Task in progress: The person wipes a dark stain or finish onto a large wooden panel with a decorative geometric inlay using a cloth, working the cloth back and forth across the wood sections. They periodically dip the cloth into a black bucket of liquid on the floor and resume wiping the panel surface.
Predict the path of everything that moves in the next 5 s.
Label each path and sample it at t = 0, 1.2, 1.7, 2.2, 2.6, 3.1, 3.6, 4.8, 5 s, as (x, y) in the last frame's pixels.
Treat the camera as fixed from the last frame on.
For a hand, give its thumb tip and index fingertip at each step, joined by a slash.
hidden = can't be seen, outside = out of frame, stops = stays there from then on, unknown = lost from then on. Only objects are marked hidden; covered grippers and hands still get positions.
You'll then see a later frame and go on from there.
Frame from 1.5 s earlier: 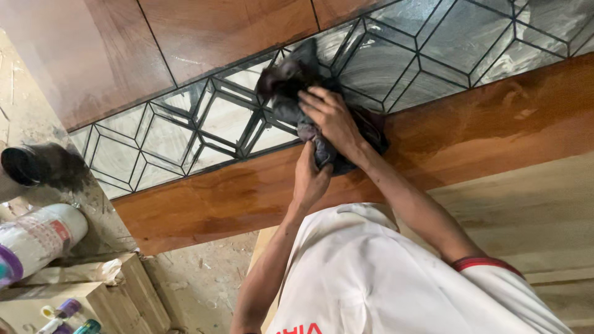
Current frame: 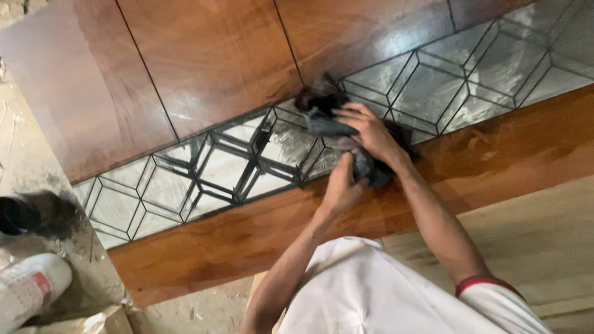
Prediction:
dark stained wiping cloth: (353, 132) (343, 138) (328, 179) (258, 208) (295, 200) (297, 195) (315, 171) (305, 148) (312, 125)
left hand: (364, 181)/(356, 159) (338, 175)/(334, 155) (320, 215)/(319, 190) (266, 253)/(265, 230) (281, 242)/(283, 218) (283, 229)/(282, 207) (297, 212)/(293, 195) (296, 198)/(289, 180) (293, 178)/(284, 164)
right hand: (343, 142)/(337, 122) (341, 132)/(332, 117) (326, 170)/(321, 156) (260, 208)/(252, 197) (291, 191)/(290, 180) (290, 188)/(289, 173) (313, 167)/(313, 152) (304, 144)/(302, 131) (307, 118)/(308, 107)

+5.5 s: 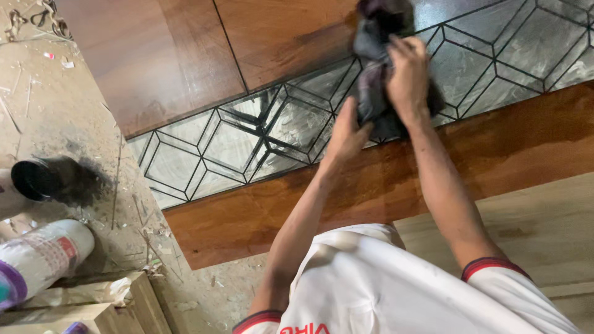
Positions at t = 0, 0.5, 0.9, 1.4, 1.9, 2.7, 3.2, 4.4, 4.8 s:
dark stained wiping cloth: (388, 70) (330, 99) (334, 126) (358, 128) (399, 145) (266, 182) (274, 166) (310, 112) (292, 129)
left hand: (371, 125)/(361, 107) (346, 156)/(336, 130) (350, 180)/(342, 153) (366, 182)/(357, 152) (375, 195)/(375, 174) (275, 222)/(273, 198) (279, 207)/(286, 171) (294, 147)/(277, 119) (290, 160)/(275, 132)
right hand: (391, 64)/(388, 45) (330, 98)/(319, 90) (336, 123)/(321, 114) (359, 130)/(346, 119) (394, 140)/(396, 126) (262, 183)/(254, 169) (265, 158)/(256, 147) (305, 102)/(303, 89) (288, 117)/(278, 105)

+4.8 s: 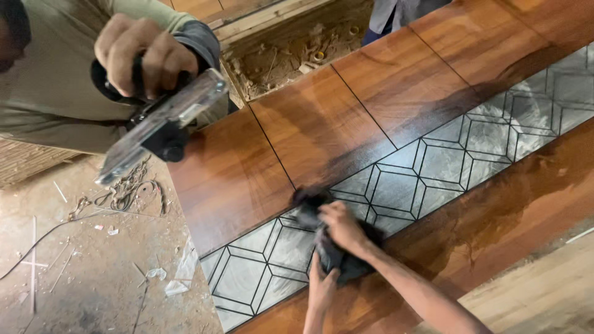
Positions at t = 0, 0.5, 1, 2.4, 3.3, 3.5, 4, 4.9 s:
dark stained wiping cloth: (334, 237) (302, 235) (309, 247) (283, 321) (236, 248) (252, 287) (244, 268) (266, 261)
left hand: (337, 266)/(318, 245) (319, 257)/(297, 238) (326, 293)/(309, 270) outside (251, 283)/(240, 270) (275, 333)/(263, 304) (261, 307)/(242, 282) (291, 294)/(279, 275)
right hand: (330, 225)/(320, 217) (292, 232)/(284, 226) (304, 254)/(291, 240) (272, 325)/(265, 309) (224, 253)/(210, 238) (242, 284)/(223, 272) (235, 265)/(217, 249) (255, 258)/(239, 240)

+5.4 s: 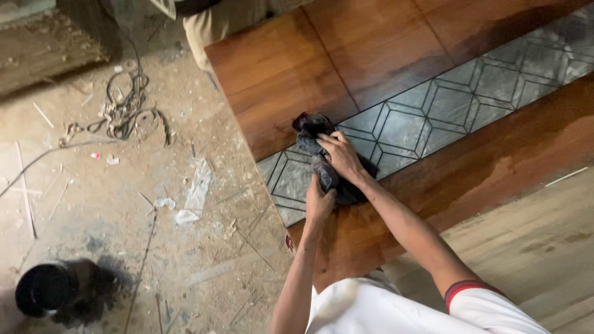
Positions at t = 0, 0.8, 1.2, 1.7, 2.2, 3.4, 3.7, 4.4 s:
dark stained wiping cloth: (331, 160) (388, 160) (337, 194) (385, 200) (368, 220) (319, 229) (314, 215) (324, 218)
left hand: (334, 190)/(325, 174) (372, 192)/(362, 174) (342, 229)/(331, 205) (364, 231)/(366, 209) (350, 251)/(354, 226) (332, 262)/(322, 238) (325, 244)/(311, 226) (339, 258)/(327, 234)
right hand: (317, 150)/(307, 132) (385, 147)/(384, 132) (332, 185)/(320, 175) (379, 187)/(381, 172) (360, 208)/(361, 193) (310, 235)/(303, 216) (298, 201)/(289, 191) (315, 221)/(304, 210)

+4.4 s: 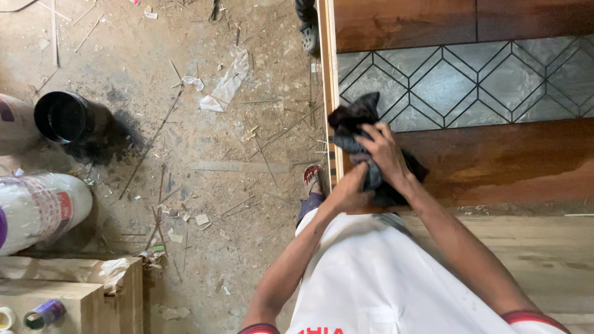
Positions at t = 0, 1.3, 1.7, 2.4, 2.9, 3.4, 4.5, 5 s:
dark stained wiping cloth: (373, 148) (360, 127) (396, 135) (381, 159) (533, 148) (591, 119) (460, 92) (458, 128)
left hand: (370, 192)/(368, 166) (359, 172)/(352, 151) (373, 183)/(369, 160) (377, 210)/(380, 183) (510, 184)/(521, 158) outside (318, 186)/(310, 177) (326, 177)/(312, 172)
right hand: (361, 148)/(354, 132) (355, 123)/(344, 112) (376, 138)/(381, 122) (375, 161)/(371, 146) (528, 138)/(532, 130) outside/(575, 145) (438, 97)/(447, 79) (453, 143)/(456, 123)

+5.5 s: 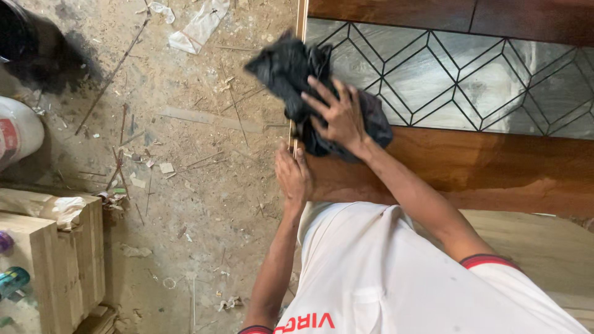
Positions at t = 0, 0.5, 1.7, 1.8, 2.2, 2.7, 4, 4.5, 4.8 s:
dark stained wiping cloth: (317, 97) (319, 50) (327, 49) (331, 49) (350, 130) (337, 26) (548, 69) (519, 93) (504, 119)
left hand: (300, 150)/(282, 138) (309, 149)/(282, 137) (313, 147)/(279, 138) (313, 147)/(279, 137) (313, 148)/(281, 137) (310, 145)/(277, 134) (267, 150)/(239, 142) (262, 153)/(234, 146) (269, 150)/(238, 143)
right hand: (314, 120)/(306, 95) (322, 53)/(317, 28) (326, 52)/(325, 33) (326, 42)/(329, 26) (357, 138)/(354, 124) (323, 42)/(320, 17) (547, 47)/(556, 50) (519, 107)/(525, 96) (485, 137)/(492, 130)

